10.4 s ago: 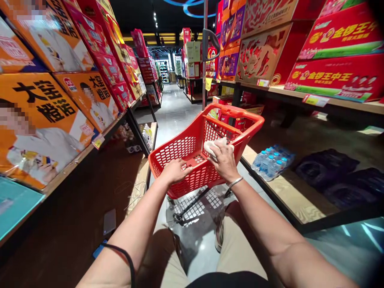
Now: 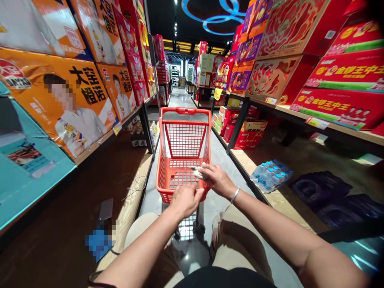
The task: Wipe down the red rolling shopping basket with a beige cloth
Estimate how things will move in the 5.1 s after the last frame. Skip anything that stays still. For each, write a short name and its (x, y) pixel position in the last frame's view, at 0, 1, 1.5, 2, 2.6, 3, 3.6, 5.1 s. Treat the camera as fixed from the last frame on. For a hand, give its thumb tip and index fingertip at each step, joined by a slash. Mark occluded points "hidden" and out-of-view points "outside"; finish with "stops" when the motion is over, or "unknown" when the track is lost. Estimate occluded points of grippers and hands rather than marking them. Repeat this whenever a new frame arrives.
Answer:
red rolling shopping basket: (184, 160) (192, 149) (199, 151) (206, 151) (207, 157) (206, 158) (201, 150) (196, 156)
beige cloth: (199, 173) (191, 165) (206, 154) (220, 144) (242, 147) (270, 138) (251, 144) (242, 131)
left hand: (201, 188)/(198, 183) (189, 181)/(186, 172) (174, 171)/(176, 171) (181, 169)/(179, 157) (178, 166)/(176, 157) (200, 166)/(195, 150) (229, 171)/(226, 150) (177, 159)/(175, 158)
right hand: (204, 176)/(197, 171) (196, 168)/(189, 165) unknown

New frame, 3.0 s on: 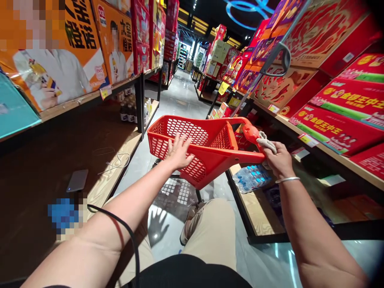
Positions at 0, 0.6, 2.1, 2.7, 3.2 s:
red rolling shopping basket: (199, 150) (197, 140) (191, 144) (193, 146) (181, 144)
beige cloth: (266, 144) (248, 145) (243, 130) (253, 151) (248, 135)
left hand: (191, 156)/(191, 139) (221, 167)/(222, 145) (170, 143)/(169, 141) (171, 141)/(170, 138) (158, 148)/(141, 108)
right hand: (263, 148)/(263, 144) (246, 147)/(244, 146) (240, 132)/(242, 134) (250, 148)/(253, 150) (241, 142)/(248, 133)

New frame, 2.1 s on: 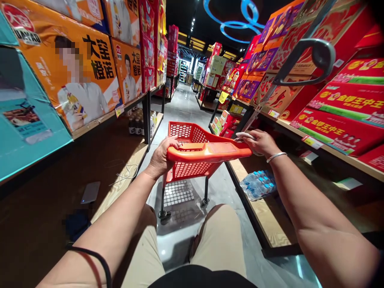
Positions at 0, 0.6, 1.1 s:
red rolling shopping basket: (197, 152) (198, 154) (188, 153)
beige cloth: (245, 136) (256, 156) (249, 141)
left hand: (178, 152)/(177, 150) (178, 150)/(178, 148) (167, 157)/(152, 123)
right hand: (242, 138)/(245, 140) (253, 153)/(257, 155) (243, 147)/(250, 139)

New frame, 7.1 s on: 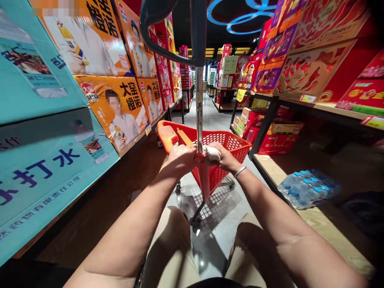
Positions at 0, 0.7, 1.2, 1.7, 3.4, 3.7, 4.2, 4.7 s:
beige cloth: (212, 154) (204, 117) (194, 73) (192, 114) (197, 165) (196, 173) (200, 187) (196, 152)
left hand: (198, 158)/(193, 158) (189, 154)/(185, 154) (185, 155)/(176, 156) (183, 160)/(176, 157) (182, 147)/(179, 157) (188, 147)/(184, 144) (191, 153)/(191, 148) (193, 154)/(191, 149)

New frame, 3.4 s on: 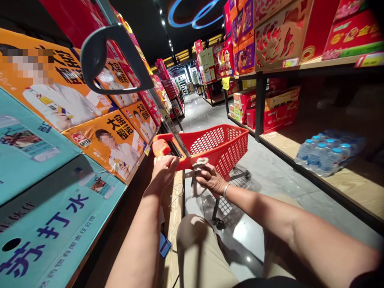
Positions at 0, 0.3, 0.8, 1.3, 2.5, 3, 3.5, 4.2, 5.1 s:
red rolling shopping basket: (209, 154) (208, 153) (208, 154) (209, 154) (203, 162) (206, 163) (206, 162) (201, 164) (202, 165)
beige cloth: (200, 168) (202, 176) (213, 187) (193, 157) (239, 147) (208, 165) (255, 146) (228, 159) (217, 193)
left hand: (177, 158)/(178, 168) (182, 156)/(179, 154) (188, 160)/(188, 155) (190, 161)/(188, 156) (186, 169)/(182, 161) (182, 168)/(176, 155) (192, 166)/(189, 165) (188, 168)/(192, 164) (194, 175)/(193, 163)
right hand: (201, 180)/(196, 181) (204, 176)/(199, 175) (212, 196)/(210, 198) (196, 160)/(189, 154) (239, 152)/(236, 145) (210, 166)/(204, 158) (250, 152)/(247, 142) (228, 160)/(222, 154) (219, 193)/(211, 190)

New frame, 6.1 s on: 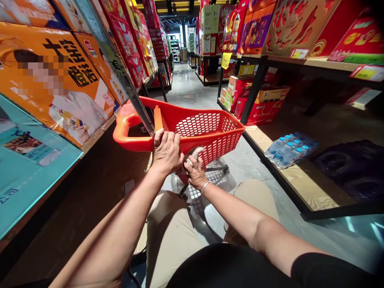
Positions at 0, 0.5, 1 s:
beige cloth: (194, 157) (191, 169) (202, 152)
right hand: (185, 174)/(182, 164) (189, 174)/(186, 174) (201, 159)/(198, 157)

